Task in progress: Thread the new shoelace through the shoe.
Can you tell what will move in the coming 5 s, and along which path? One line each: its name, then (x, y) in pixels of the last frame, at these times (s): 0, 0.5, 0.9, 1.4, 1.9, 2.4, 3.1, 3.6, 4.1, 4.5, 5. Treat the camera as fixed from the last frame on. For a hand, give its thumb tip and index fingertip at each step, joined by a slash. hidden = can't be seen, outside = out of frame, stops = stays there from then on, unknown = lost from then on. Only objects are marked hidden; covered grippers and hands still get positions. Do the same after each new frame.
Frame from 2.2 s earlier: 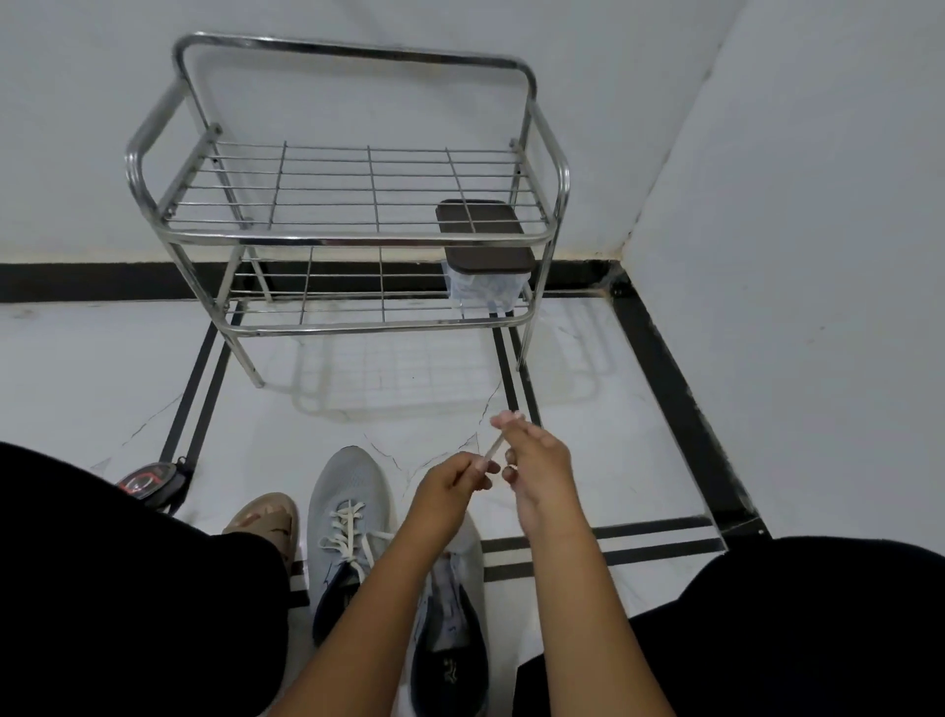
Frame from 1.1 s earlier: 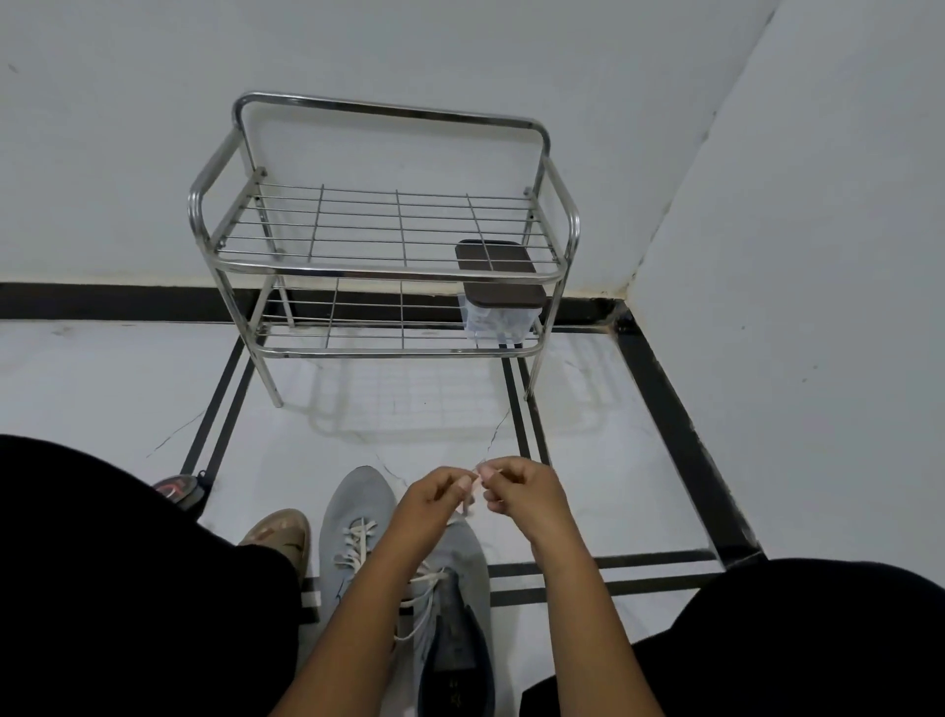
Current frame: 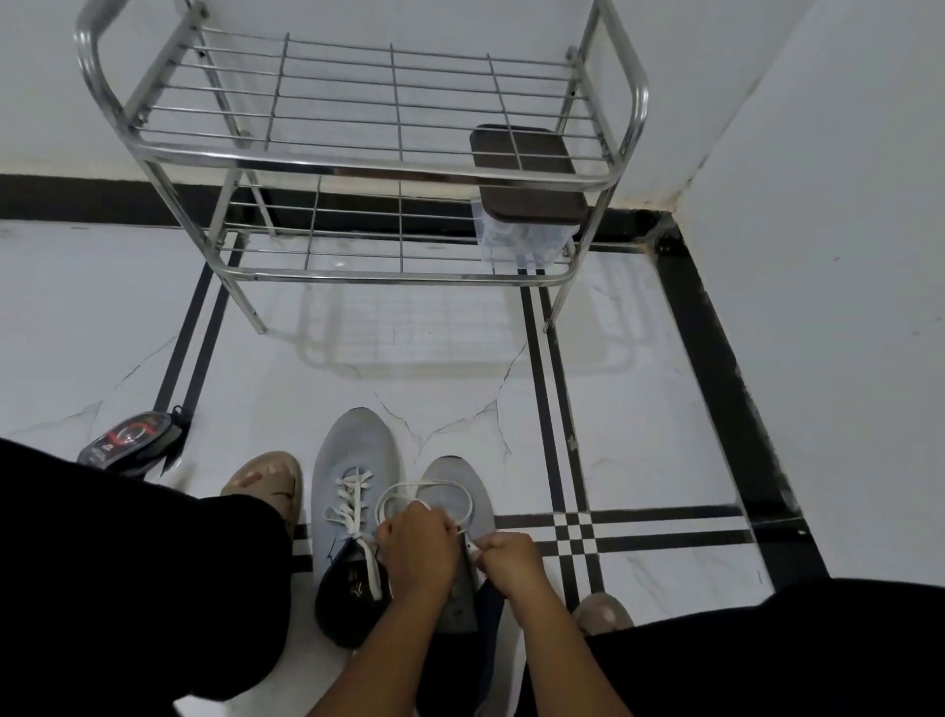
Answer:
grey sneaker: (461, 577) (463, 576) (466, 581) (463, 584) (468, 603) (468, 610) (472, 611) (466, 610) (465, 609) (461, 607) (463, 619)
white shoelace: (428, 491) (423, 497) (425, 499) (431, 498) (494, 558) (477, 559) (486, 564) (487, 554) (485, 553) (481, 554) (463, 516)
left hand: (442, 521)/(448, 522) (445, 526)/(448, 528) (451, 530)/(455, 532) (456, 532)/(456, 518) (473, 557)/(422, 500) (458, 565)/(442, 550) (468, 550)/(450, 538) (455, 561)/(451, 535) (454, 549)/(449, 535) (439, 538)/(430, 531) (464, 452)/(462, 483)
right hand: (473, 556)/(466, 551) (475, 561)/(469, 551) (477, 568)/(467, 562) (481, 537)/(473, 540) (707, 465)/(713, 459) (567, 545)/(569, 540) (509, 563)/(506, 565) (518, 557)/(502, 553) (514, 555)/(511, 554) (531, 525)/(519, 528) (549, 409)/(530, 388)

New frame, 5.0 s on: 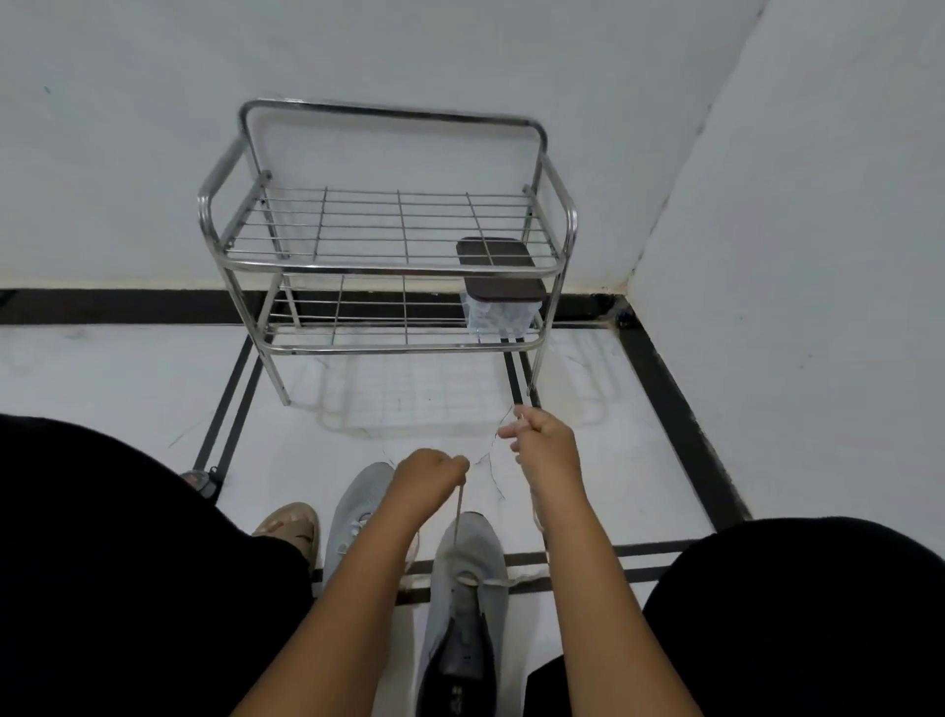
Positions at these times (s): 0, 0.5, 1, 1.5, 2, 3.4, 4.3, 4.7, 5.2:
white shoelace: (461, 517) (470, 398) (499, 364) (487, 420) (481, 571) (465, 568) (485, 385) (504, 350) (507, 356)
left hand: (460, 468)/(459, 488) (484, 268)/(477, 293) (505, 230)/(495, 234) (482, 247)/(486, 255) (437, 572)/(432, 572) (445, 575)/(438, 580) (493, 254)/(497, 254) (526, 227)/(531, 225) (539, 229)/(545, 228)
right hand: (523, 426)/(508, 414) (543, 251)/(523, 255) (537, 213)/(537, 201) (569, 267)/(552, 268) (501, 587)/(502, 592) (486, 572)/(490, 580) (520, 239)/(522, 233) (543, 206)/(550, 197) (549, 196)/(549, 189)

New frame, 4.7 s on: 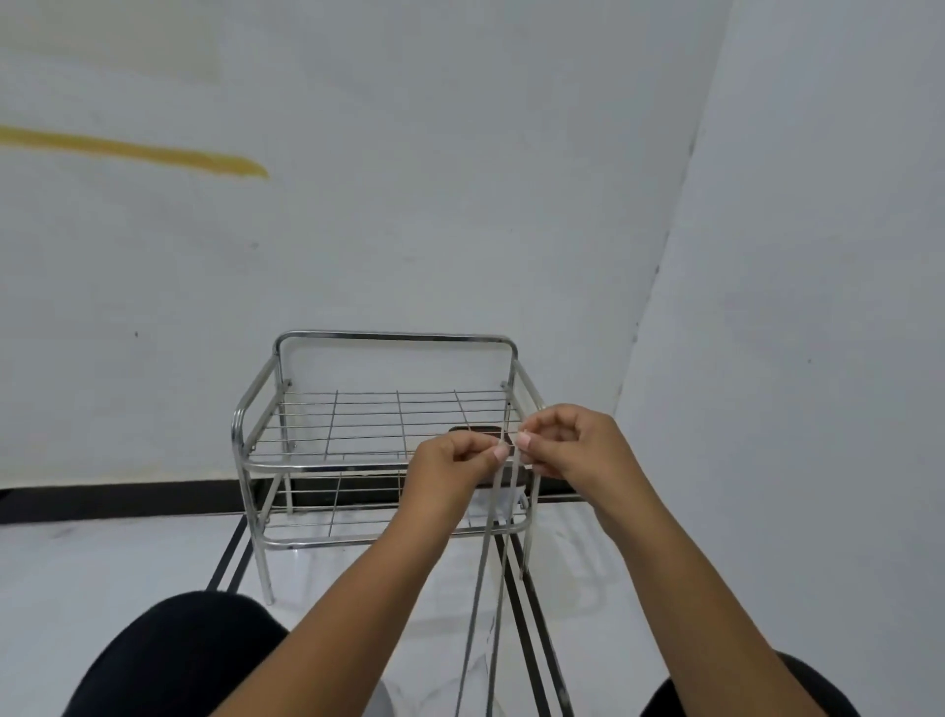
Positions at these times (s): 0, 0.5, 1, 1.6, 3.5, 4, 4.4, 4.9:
white shoelace: (495, 554) (497, 561) (497, 553) (498, 553) (540, 615) outside outside outside
left hand: (505, 452)/(508, 450) (514, 455)/(519, 453) (514, 453)/(515, 450) (515, 452)/(518, 451) (443, 491)/(447, 507) outside outside outside
right hand: (516, 438)/(520, 433) (519, 433)/(518, 430) (517, 432)/(516, 429) (515, 431)/(516, 428) (577, 465)/(566, 464) outside outside outside

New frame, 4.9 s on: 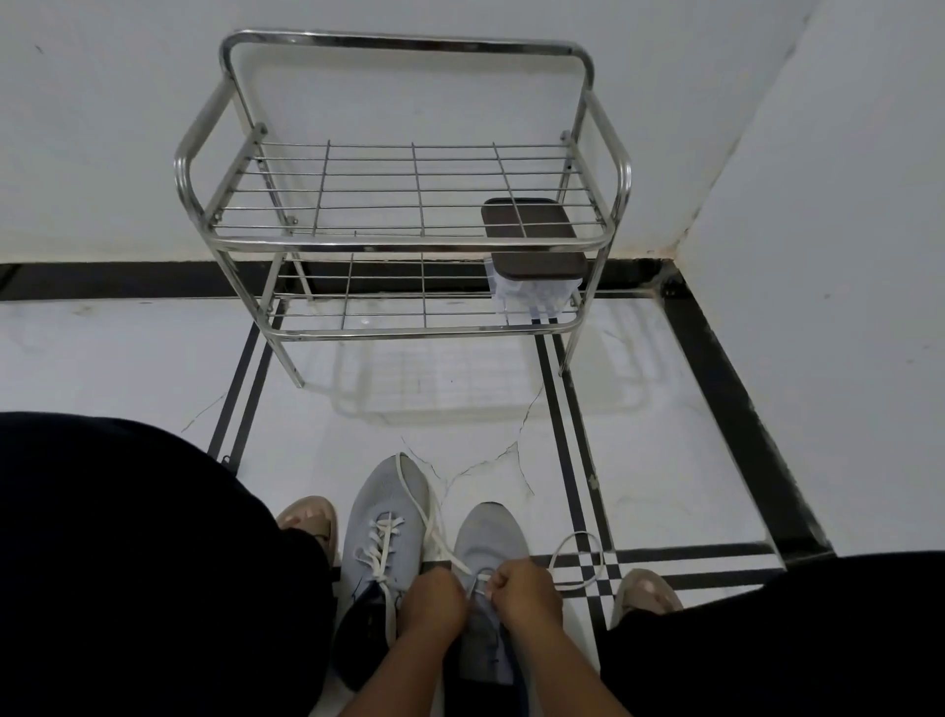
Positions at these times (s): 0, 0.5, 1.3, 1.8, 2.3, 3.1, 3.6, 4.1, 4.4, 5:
white shoelace: (478, 577) (471, 569) (457, 566) (483, 570) (476, 584) (475, 573) (477, 572) (477, 574) (464, 583) (470, 541)
left hand: (454, 593)/(449, 588) (462, 599)/(460, 602) (306, 437)/(311, 421) (454, 561)/(456, 573) (442, 544)/(439, 501) (465, 572)/(452, 557) (462, 572)/(451, 562) (467, 567)/(449, 567) (476, 522)/(474, 536) (488, 415)/(488, 421)
right hand: (499, 587)/(488, 592) (486, 595)/(480, 602) (531, 620)/(532, 607) (528, 619)/(532, 606) (532, 620)/(533, 605) (527, 610)/(536, 593) (535, 610)/(536, 603) (536, 613)/(537, 605) (537, 611)/(537, 600) (486, 445)/(473, 459)

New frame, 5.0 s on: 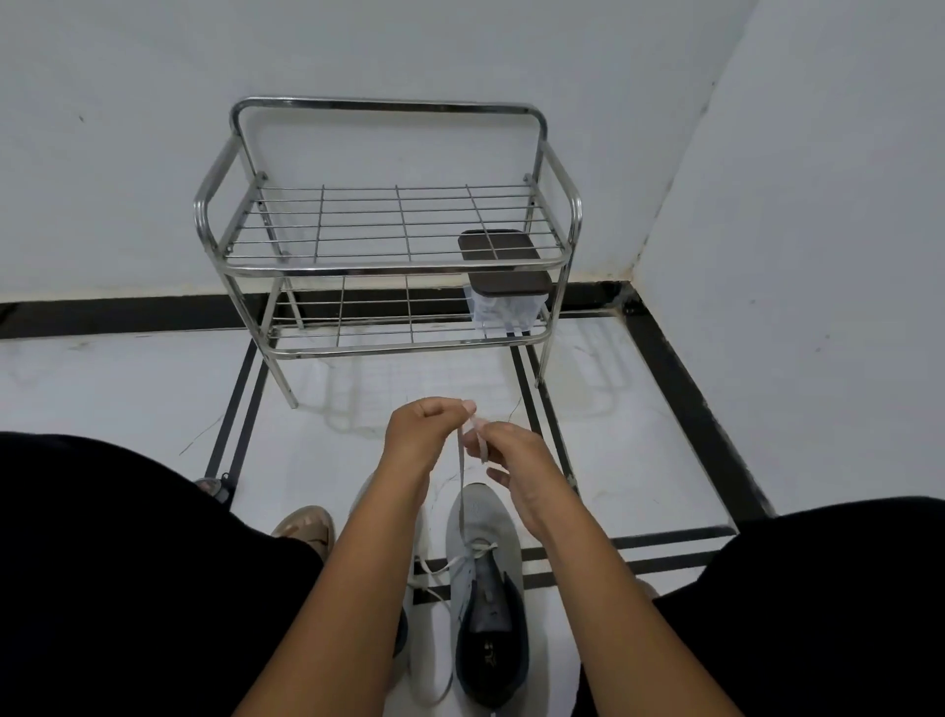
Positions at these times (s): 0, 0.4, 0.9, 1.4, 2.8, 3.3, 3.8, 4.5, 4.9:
white shoelace: (461, 510) (441, 529) (471, 533) (434, 532) (437, 536) (435, 532) (499, 552) (503, 565) (494, 563)
left hand: (472, 403)/(472, 410) (377, 470)/(372, 482) (494, 517)/(494, 521) (477, 548)/(476, 562) (482, 549)/(483, 566) (485, 552)/(488, 567) (483, 562)/(447, 532) (469, 572)/(451, 552) (448, 550)/(441, 561)
right hand: (471, 427)/(460, 440) (533, 498)/(527, 507) (512, 506)/(507, 506) (510, 564)/(500, 572) (515, 568)/(507, 567) (512, 568)/(504, 570) (602, 516)/(586, 508) (600, 567)/(611, 572) (525, 569)/(524, 576)

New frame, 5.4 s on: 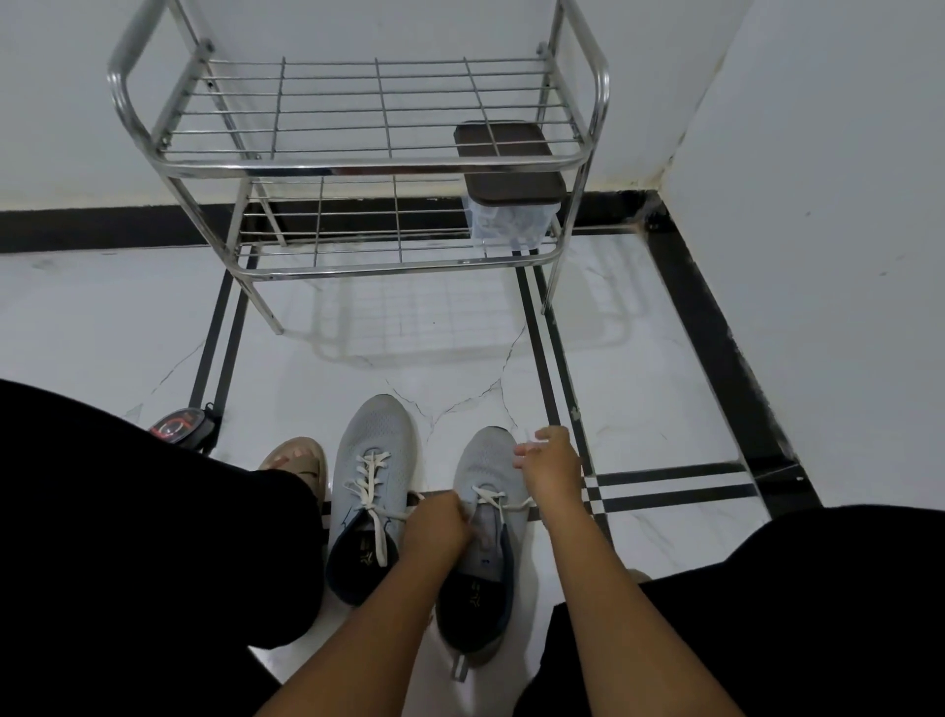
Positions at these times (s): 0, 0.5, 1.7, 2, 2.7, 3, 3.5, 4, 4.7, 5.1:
white shoelace: (499, 500) (477, 505) (488, 507) (457, 502) (468, 501) (463, 483) (466, 473) (466, 473) (434, 468) (444, 475)
left hand: (472, 526)/(459, 523) (459, 516)/(453, 522) (467, 495)/(459, 501) (398, 473)/(405, 476) (453, 494)/(443, 489) (488, 417)/(497, 430) (472, 392)/(482, 392) (398, 433)/(382, 422) (473, 487)/(472, 493) (475, 513)/(478, 519)
right hand: (535, 455)/(531, 439) (491, 520)/(482, 513) (522, 546)/(524, 542) (515, 554)/(521, 549) (516, 543)/(522, 536) (500, 486)/(505, 494) (485, 427)/(476, 442) (533, 470)/(509, 460) (486, 525)/(493, 532) (513, 531)/(497, 522)

